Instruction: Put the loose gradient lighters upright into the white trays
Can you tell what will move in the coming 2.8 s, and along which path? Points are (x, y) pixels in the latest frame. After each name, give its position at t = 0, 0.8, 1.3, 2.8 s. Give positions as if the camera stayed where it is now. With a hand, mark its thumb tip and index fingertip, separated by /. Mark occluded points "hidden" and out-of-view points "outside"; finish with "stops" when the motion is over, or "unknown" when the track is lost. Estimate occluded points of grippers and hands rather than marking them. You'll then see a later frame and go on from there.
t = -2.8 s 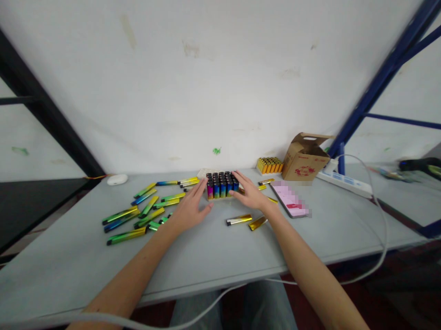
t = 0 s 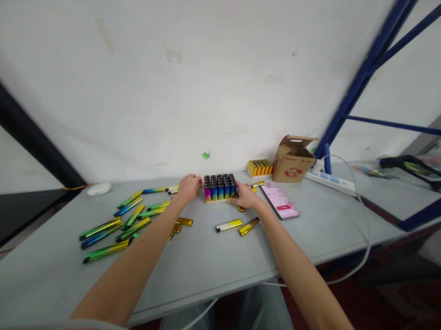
tray of blue and purple lighters: (220, 188) (219, 179) (219, 174) (215, 173)
white slotted tray: (201, 182) (191, 191) (208, 204) (208, 201)
left hand: (200, 185)/(202, 185) (184, 201)/(187, 202) (202, 212)/(204, 213) (189, 203)/(192, 196)
right hand: (228, 201)/(229, 182) (223, 192)/(231, 178) (225, 187)/(227, 177) (225, 191)/(226, 184)

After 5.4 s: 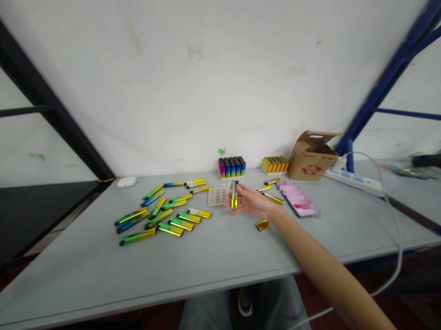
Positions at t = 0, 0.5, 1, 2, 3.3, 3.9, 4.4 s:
gold and silver lighter: (234, 195) (240, 191) (245, 187) (247, 187) (242, 190) stops
right hand: (236, 187)/(231, 190) (243, 175)/(235, 189) (245, 174)/(246, 192) (249, 176)/(247, 189) (242, 184)/(241, 193) (241, 185)/(237, 185) (239, 184)/(233, 184)

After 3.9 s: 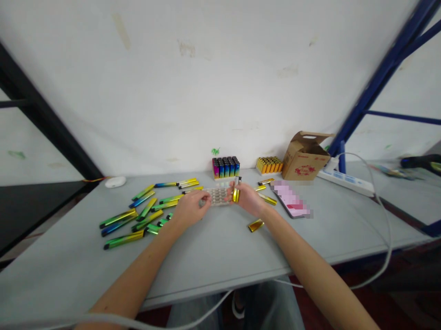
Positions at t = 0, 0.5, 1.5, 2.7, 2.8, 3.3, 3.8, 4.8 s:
gold and silver lighter: (236, 191) (237, 189) (237, 188) (227, 184) (227, 184) (227, 184) (234, 187) (233, 187)
left hand: (209, 198)/(210, 199) (216, 208)/(218, 197) (215, 211)/(222, 208) (212, 206)/(219, 206) (212, 205)/(218, 205) (211, 206)/(218, 206) (213, 209)/(222, 209) (215, 208)/(222, 209)
right hand: (233, 186)/(230, 185) (231, 185)/(226, 185) (233, 185)/(231, 187) (245, 183)/(244, 187) (241, 187)/(241, 189) (235, 190)/(232, 184) (235, 188)/(234, 188) (234, 192)/(234, 191)

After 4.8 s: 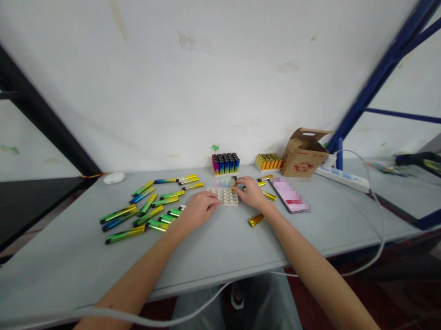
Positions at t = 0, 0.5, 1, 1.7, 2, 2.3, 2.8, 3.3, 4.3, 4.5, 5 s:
gold and silver lighter: hidden hidden (238, 189) (242, 181) (241, 180) (242, 179) (239, 179) (247, 182) (242, 184) stops
right hand: (234, 188)/(233, 187) (240, 184)/(241, 185) (239, 193)/(232, 183) (238, 177)/(238, 178) (239, 177)/(235, 179) (240, 176)/(237, 182) (235, 179)/(233, 181) (248, 171)/(250, 187) (239, 177)/(243, 189) (239, 178)/(242, 189) (238, 175)/(241, 191)

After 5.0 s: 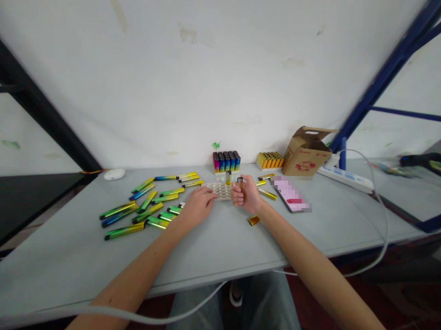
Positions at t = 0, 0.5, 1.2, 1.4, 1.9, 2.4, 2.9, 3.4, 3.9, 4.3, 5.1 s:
gold and silver lighter: (240, 183) (239, 184) (233, 188) (232, 188) (239, 181) (238, 179) (231, 185) (230, 182) (230, 182) (231, 182) (225, 178)
left hand: (213, 199)/(219, 199) (214, 199)/(219, 199) (218, 199)/(220, 199) (218, 199)/(219, 200) (216, 201)/(219, 199) (220, 205)/(224, 203) (220, 205)/(227, 198) (222, 207)/(226, 200) (222, 208)/(226, 199) unknown
right hand: (239, 173)/(241, 190) (237, 178)/(239, 188) (231, 182)/(226, 184) (228, 185)/(223, 184) (235, 173)/(232, 177) (235, 177)/(237, 174) (227, 188)/(227, 183) (229, 183)/(229, 177) (232, 181)/(230, 177) (234, 180)/(230, 171) (256, 176)/(252, 176)

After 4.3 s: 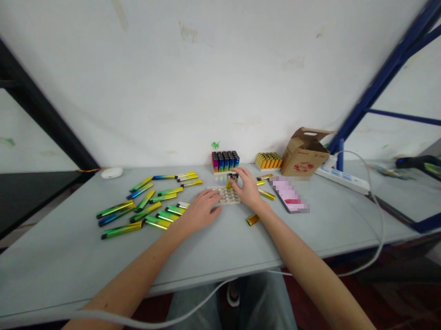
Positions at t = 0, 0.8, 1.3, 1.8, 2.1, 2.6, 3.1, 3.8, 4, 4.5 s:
gold and silver lighter: (260, 183) (254, 185) (244, 185) (244, 180) (242, 174) (215, 190) (202, 182) (198, 188) stops
right hand: (233, 180)/(229, 171) (254, 176)/(250, 176) (245, 186)/(240, 179) (245, 182)/(243, 181) (243, 172)/(246, 164) (223, 188)/(223, 185) (231, 180)/(230, 184) (233, 182)/(231, 185) stops

